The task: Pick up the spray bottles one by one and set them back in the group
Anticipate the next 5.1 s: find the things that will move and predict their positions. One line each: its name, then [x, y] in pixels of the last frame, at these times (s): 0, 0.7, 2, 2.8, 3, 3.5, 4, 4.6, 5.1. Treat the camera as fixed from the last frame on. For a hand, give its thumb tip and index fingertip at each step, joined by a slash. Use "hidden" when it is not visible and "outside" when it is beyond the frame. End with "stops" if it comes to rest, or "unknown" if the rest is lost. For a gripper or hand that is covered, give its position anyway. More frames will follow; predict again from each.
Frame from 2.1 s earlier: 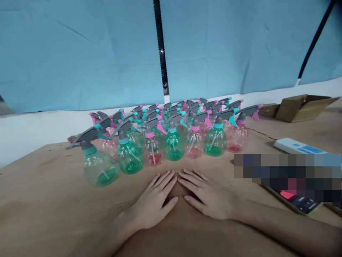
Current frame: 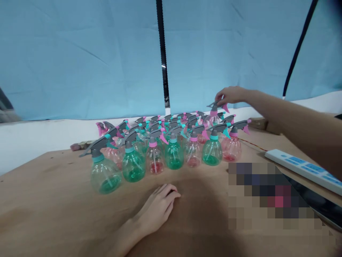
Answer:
pink spray bottle: [215, 116] [181, 172] [171, 175] [173, 181] [173, 180] [174, 180] stops
left hand: [172, 200]/[181, 200] [173, 192]/[170, 175] [180, 167]/[183, 158] [175, 165]/[177, 162] [173, 162]/[180, 155] [174, 163]/[179, 159] [178, 165]/[188, 153] [172, 160]/[177, 155] [176, 162]/[183, 155]
right hand: [215, 103]/[217, 102] [180, 143]/[175, 141] [187, 201]/[179, 182] [189, 203]/[180, 183] [189, 202]/[179, 183] [190, 202]/[180, 186] [190, 201]/[179, 185] [192, 197]/[179, 183] [193, 187]/[182, 179]

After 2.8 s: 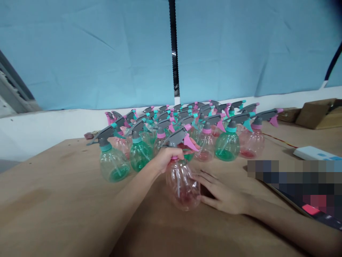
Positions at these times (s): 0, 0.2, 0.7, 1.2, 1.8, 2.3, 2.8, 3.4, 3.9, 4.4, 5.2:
pink spray bottle: [182, 177] [182, 175] [183, 175] [184, 176] [183, 171] [185, 173] [207, 175] [242, 152] [230, 143] [229, 142] [227, 140]
green spray bottle: [228, 142] [228, 142] [228, 142] [228, 142] [228, 142] [228, 142] [228, 142] [228, 142] [224, 131] [220, 127] hidden
left hand: [185, 158]/[187, 155] [183, 155]/[190, 147] [183, 156]/[189, 152] [188, 158]/[200, 145] [181, 152]/[187, 147] [186, 154]/[193, 147] [209, 180]/[201, 154] [185, 202]/[190, 187] unknown
right hand: [199, 199]/[189, 176] [199, 198]/[188, 177] [199, 198]/[188, 179] [199, 197]/[188, 179] [201, 192]/[188, 177] [204, 182]/[192, 173] [202, 195]/[205, 161] [233, 158]/[242, 137] [226, 146]/[235, 135] unknown

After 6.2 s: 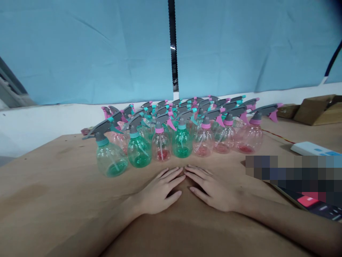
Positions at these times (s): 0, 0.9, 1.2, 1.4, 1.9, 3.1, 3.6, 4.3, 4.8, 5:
right hand: [192, 190]/[184, 172] [192, 190]/[184, 173] [191, 189]/[184, 172] [192, 188]/[184, 174] [248, 80]/[246, 84] unknown

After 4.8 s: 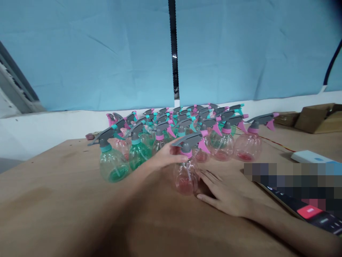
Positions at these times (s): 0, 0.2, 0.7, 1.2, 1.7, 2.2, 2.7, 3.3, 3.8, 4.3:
pink spray bottle: [186, 168] [187, 170] [184, 173] [183, 173] [183, 173] [182, 173] [183, 173] [182, 172] [181, 172] [189, 178]
left hand: [187, 162]/[188, 138] [195, 162]/[202, 147] [186, 158]/[194, 151] [184, 154]/[195, 147] [187, 158]/[201, 143] [183, 155]/[194, 147] [184, 156]/[197, 146] [180, 154]/[189, 148] [182, 154]/[192, 144] [196, 161]/[200, 158]
right hand: [199, 196]/[195, 172] [199, 196]/[195, 173] [199, 202]/[192, 176] [199, 200]/[191, 176] [200, 200]/[192, 176] [200, 199]/[192, 179] [201, 199]/[192, 179] [201, 200]/[192, 177] [201, 200]/[193, 176] [195, 198]/[195, 166]

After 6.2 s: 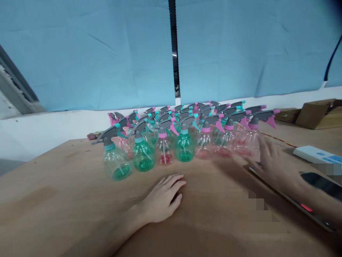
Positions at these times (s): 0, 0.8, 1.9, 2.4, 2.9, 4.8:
left hand: [180, 195]/[188, 185] [186, 197]/[189, 177] [187, 197]/[189, 177] unknown
right hand: [243, 157]/[253, 138] [197, 191]/[188, 174] [197, 191]/[189, 177] [198, 191]/[188, 178] [198, 191]/[188, 178] [200, 183]/[197, 163]

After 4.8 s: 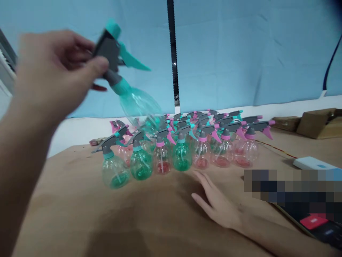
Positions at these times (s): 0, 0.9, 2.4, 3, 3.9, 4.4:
green spray bottle: [133, 99] [180, 179] [178, 182] [178, 182] [178, 181] [181, 185]
left hand: [120, 78]/[117, 70] [189, 167]/[183, 145] [183, 161]/[194, 149] [183, 163]/[195, 151] [182, 161]/[192, 149] [187, 167]/[193, 162]
right hand: [196, 195]/[193, 173] [193, 206]/[190, 174] [197, 197]/[191, 183] stops

